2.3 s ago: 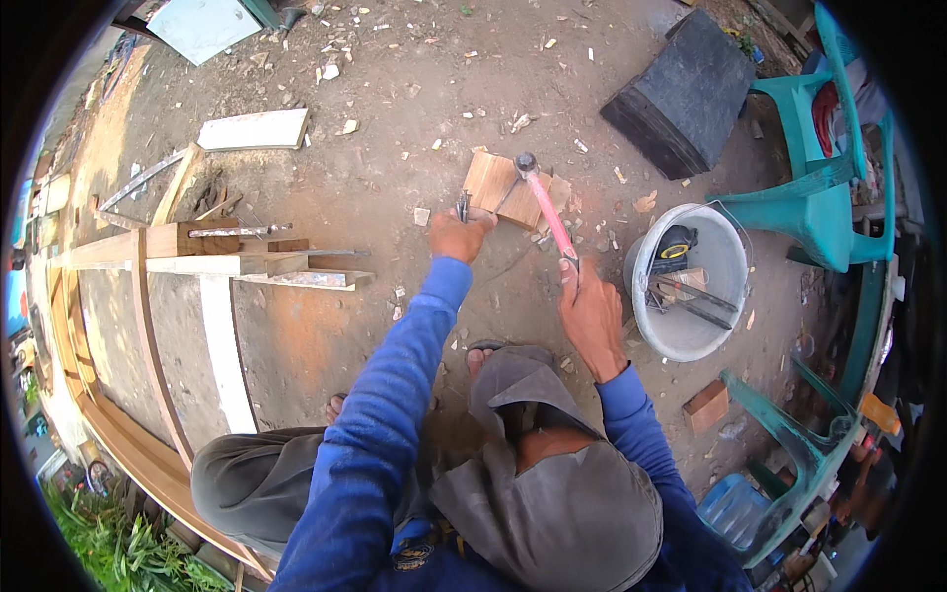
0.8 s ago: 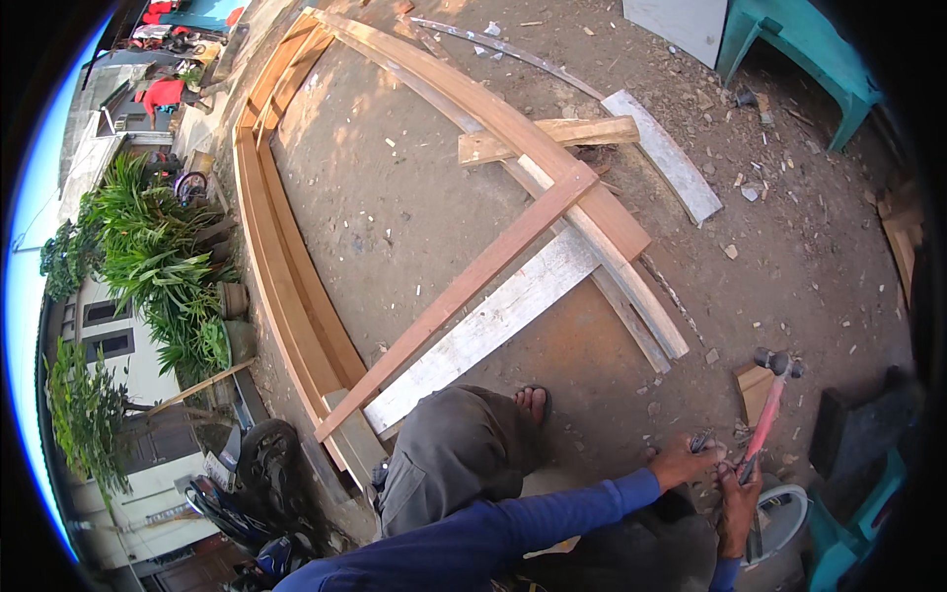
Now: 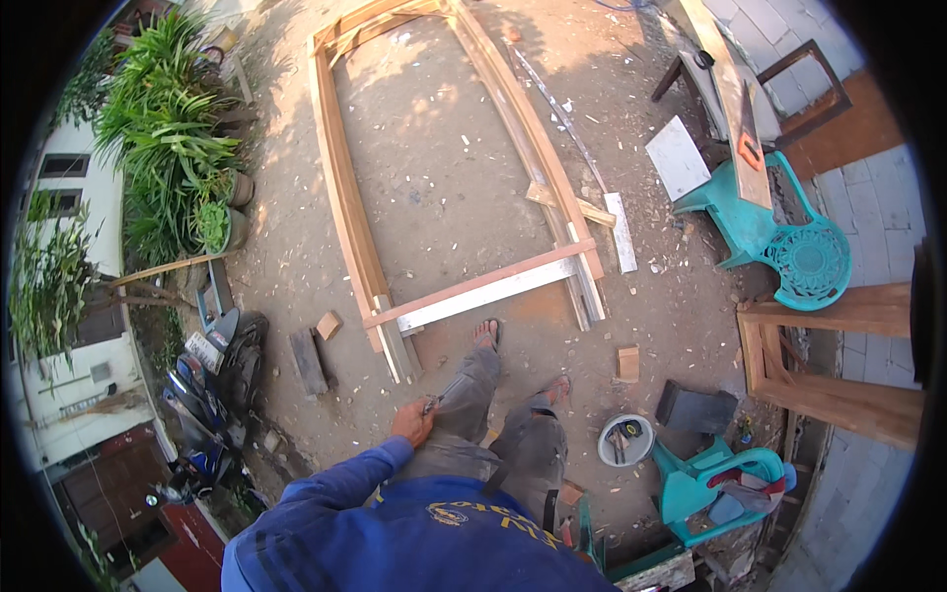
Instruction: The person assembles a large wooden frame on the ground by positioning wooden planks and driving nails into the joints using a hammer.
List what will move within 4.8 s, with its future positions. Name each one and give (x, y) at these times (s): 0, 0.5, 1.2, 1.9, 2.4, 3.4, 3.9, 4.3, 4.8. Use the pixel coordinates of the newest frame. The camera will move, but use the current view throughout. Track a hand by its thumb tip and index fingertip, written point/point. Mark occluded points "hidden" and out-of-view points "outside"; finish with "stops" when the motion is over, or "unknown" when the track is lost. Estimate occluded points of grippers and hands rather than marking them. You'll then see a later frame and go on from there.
red-handled hammer: (628, 417) (613, 451) (588, 435) (612, 351) (640, 269) (636, 245) (641, 236) (638, 246) (646, 229)
bunch of nails: (431, 406) (421, 342) (475, 226) (586, 204) (594, 251) (593, 262) stops
left hand: (434, 405)/(428, 409) (435, 343)/(430, 342) (497, 243)/(490, 241) (595, 216)/(588, 218) (596, 257)/(591, 257) (594, 266)/(588, 264) stops
right hand: (561, 540)/(563, 539) (592, 471)/(598, 468) (572, 443)/(567, 453) (600, 358)/(586, 365) (633, 278)/(623, 289) (639, 259)/(641, 270) (645, 250)/(646, 263) (641, 260)/(640, 272) (651, 244)/(651, 254)

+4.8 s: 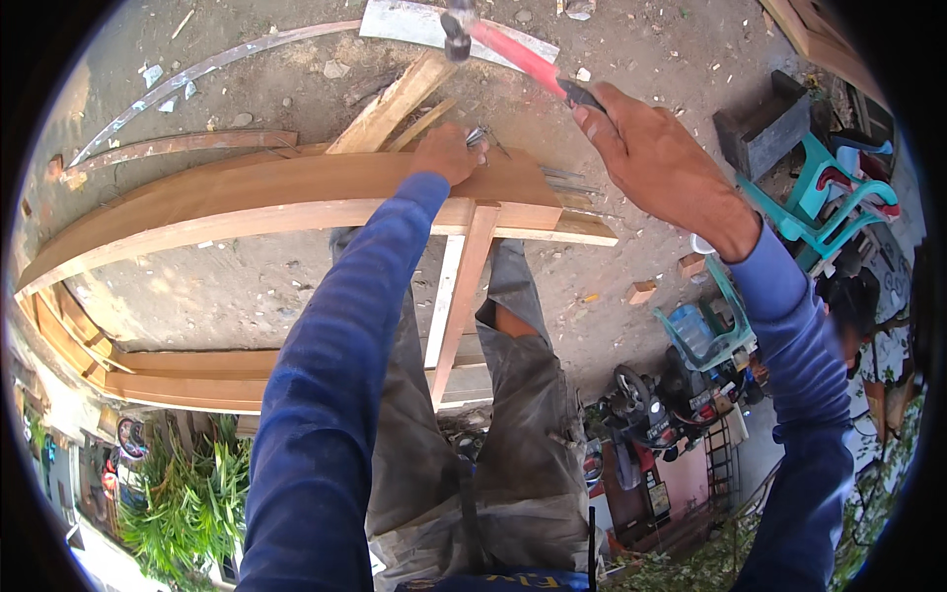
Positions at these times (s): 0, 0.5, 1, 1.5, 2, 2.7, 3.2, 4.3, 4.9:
red-handled hammer: (525, 61) outside outside (466, 10) (461, 57) outside outside (593, 133) (520, 182)
bunch of nails: (475, 138) (454, 122) (312, 141) (309, 141) (310, 144) (316, 136) (319, 135) (297, 146) (296, 148)
left hand: (486, 147)/(467, 145) (460, 125)/(440, 125) (315, 134)/(302, 145) (317, 128)/(303, 142) (318, 135)/(303, 150) (321, 136)/(308, 137) (326, 133)/(311, 137) (310, 131)/(296, 151) (314, 128)/(295, 150)
right hand: (586, 111)/(597, 108) (603, 54)/(616, 43) (559, 26)/(583, 36) (544, 59)/(579, 88) (543, 90)/(577, 123) unknown

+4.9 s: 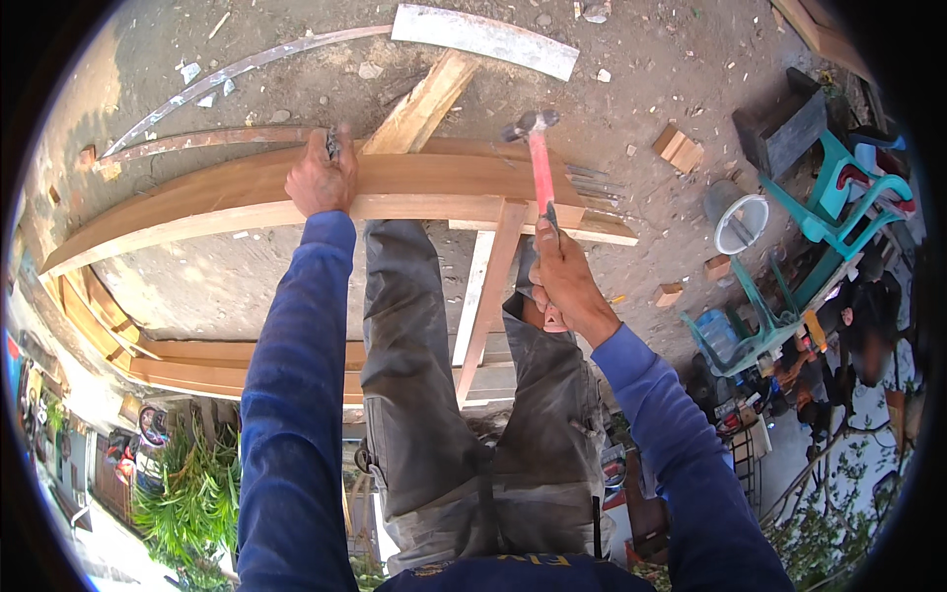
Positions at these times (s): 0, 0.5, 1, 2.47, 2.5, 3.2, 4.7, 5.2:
red-handled hammer: (543, 175) (610, 160) (600, 270) (611, 165) (608, 161) (557, 129) (546, 132) (563, 185)
bunch of nails: (331, 144) (351, 144) (540, 345) (491, 149) (492, 148) (501, 150) (505, 157) (307, 137)
left hand: (348, 125)/(330, 146) (370, 134)/(366, 127) (559, 353)/(565, 324) (512, 152)/(495, 158) (512, 152)/(494, 157) (511, 152)/(499, 158) (510, 156)/(501, 161) (307, 116)/(299, 142)
right hand: (542, 220)/(539, 253) (579, 221)/(574, 242) (562, 337)/(568, 331) (640, 252)/(640, 227) (641, 249)/(640, 223) (613, 188)/(629, 183) (602, 165)/(616, 162) (612, 220)/(635, 220)

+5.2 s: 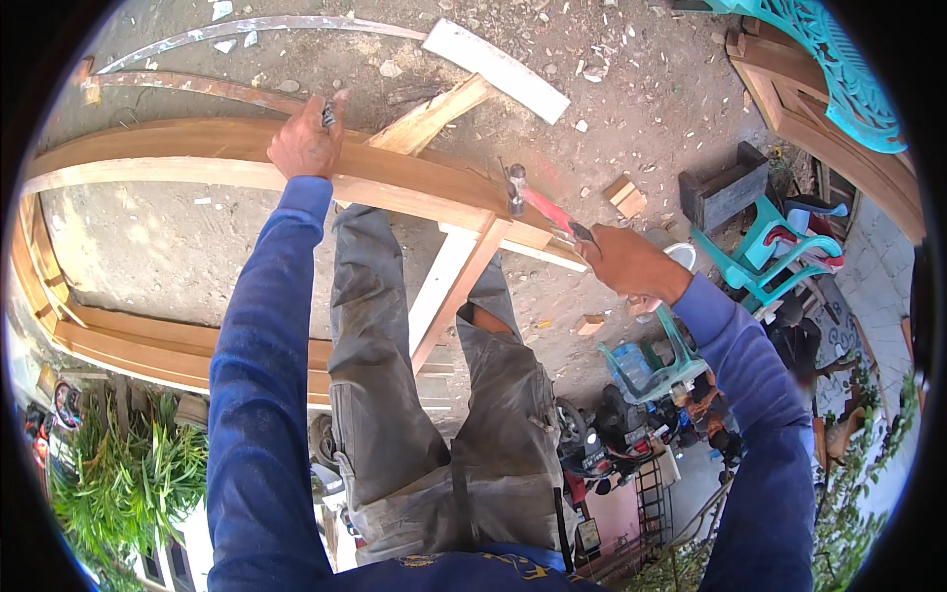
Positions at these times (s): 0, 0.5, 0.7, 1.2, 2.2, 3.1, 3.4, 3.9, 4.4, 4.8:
red-handled hammer: (547, 210) (629, 63) (571, 247) (532, 340) (551, 336) (565, 325) (592, 271) (577, 210) (557, 137) (561, 100)
bunch of nails: (327, 114) (341, 124) (355, 129) (432, 133) (457, 122) (452, 175) (473, 169) (484, 166) (486, 170) (476, 182)
left hand: (336, 93)/(316, 116) (362, 112)/(337, 120) (375, 128)/(350, 127) (421, 136)/(412, 136) (454, 127)/(446, 121) (481, 178)/(474, 184) (487, 178)/(474, 179) (493, 178)/(471, 175) (492, 179)/(474, 181) (486, 182)/(469, 192)
right hand: (583, 243)/(599, 246) (615, 151)/(603, 153) (548, 300)/(543, 312) (515, 375)/(509, 378) (531, 372)/(528, 372) (545, 363)/(540, 371) (581, 327)/(577, 333) (598, 273)/(598, 269) (594, 196)/(605, 205) (601, 173)/(610, 197)

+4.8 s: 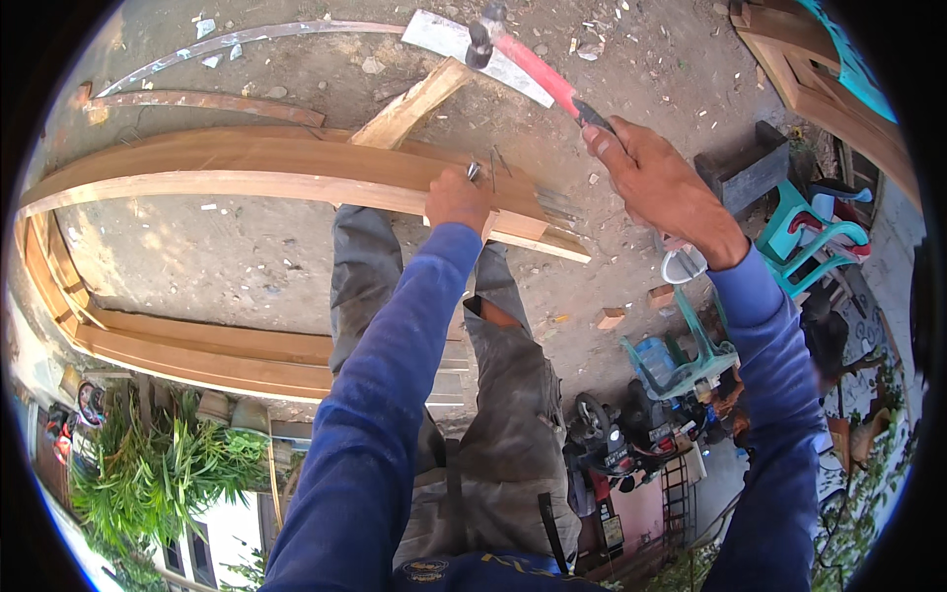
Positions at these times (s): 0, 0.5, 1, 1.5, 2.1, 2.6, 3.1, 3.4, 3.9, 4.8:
red-handled hammer: (539, 74) (576, 167) (553, 169) (562, 173) (577, 172) (567, 19) outside (541, 153) (550, 157) (582, 35)
bunch of nails: (473, 172) (413, 254) hidden hidden (395, 247) (244, 195) (245, 208) (253, 204) (276, 187) (273, 189)
large wooden frame: (207, 163) (207, 163) (246, 163) (239, 164) (211, 162) stops
left hand: (483, 171)/(467, 182) (426, 243)/(428, 263) (431, 249)/(427, 264) (431, 251)/(430, 254) (403, 223)/(410, 243) (228, 167)/(260, 181) (232, 198)/(266, 186) (242, 194)/(272, 187) (267, 181)/(291, 176) (291, 163)/(300, 188)
right hand: (589, 150)/(605, 179) (578, 228)/(589, 224) (551, 230)/(561, 224) (561, 226)/(573, 219) (615, 229)/(618, 229) (599, 111)/(621, 118) outside/(567, 1) (568, 194)/(594, 215) (588, 153)/(613, 148) (587, 130)/(607, 137)

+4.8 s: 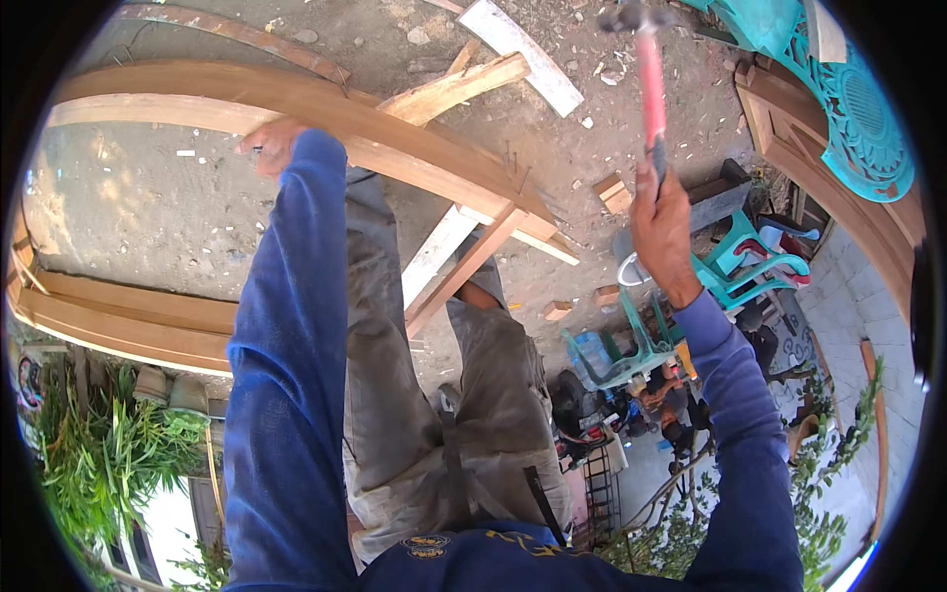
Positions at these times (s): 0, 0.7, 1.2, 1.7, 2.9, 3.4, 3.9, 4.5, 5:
red-handled hammer: (653, 92) (653, 72) (578, 179) (607, 224) (301, 335) (229, 398) (282, 351) (421, 303) (429, 290)
bunch of nails: (256, 151) (240, 160) (239, 157) (230, 153) hidden hidden (264, 428) (270, 321) (259, 172)
left hand: (282, 125)/(284, 154) (281, 135)/(293, 167) (231, 154)/(256, 145) (237, 134)/(253, 141) (313, 398)/(342, 394) (267, 433)/(294, 447) (285, 431)/(276, 422) (299, 319)/(289, 318) (264, 153)/(258, 159)
right hand: (640, 167)/(642, 170) (629, 142)/(631, 163) (606, 219)/(613, 243) (594, 256)/(576, 278) (311, 426)/(322, 370) (275, 464)/(277, 438) (309, 444)/(324, 433) (394, 395)/(404, 390) (403, 361)/(403, 356)

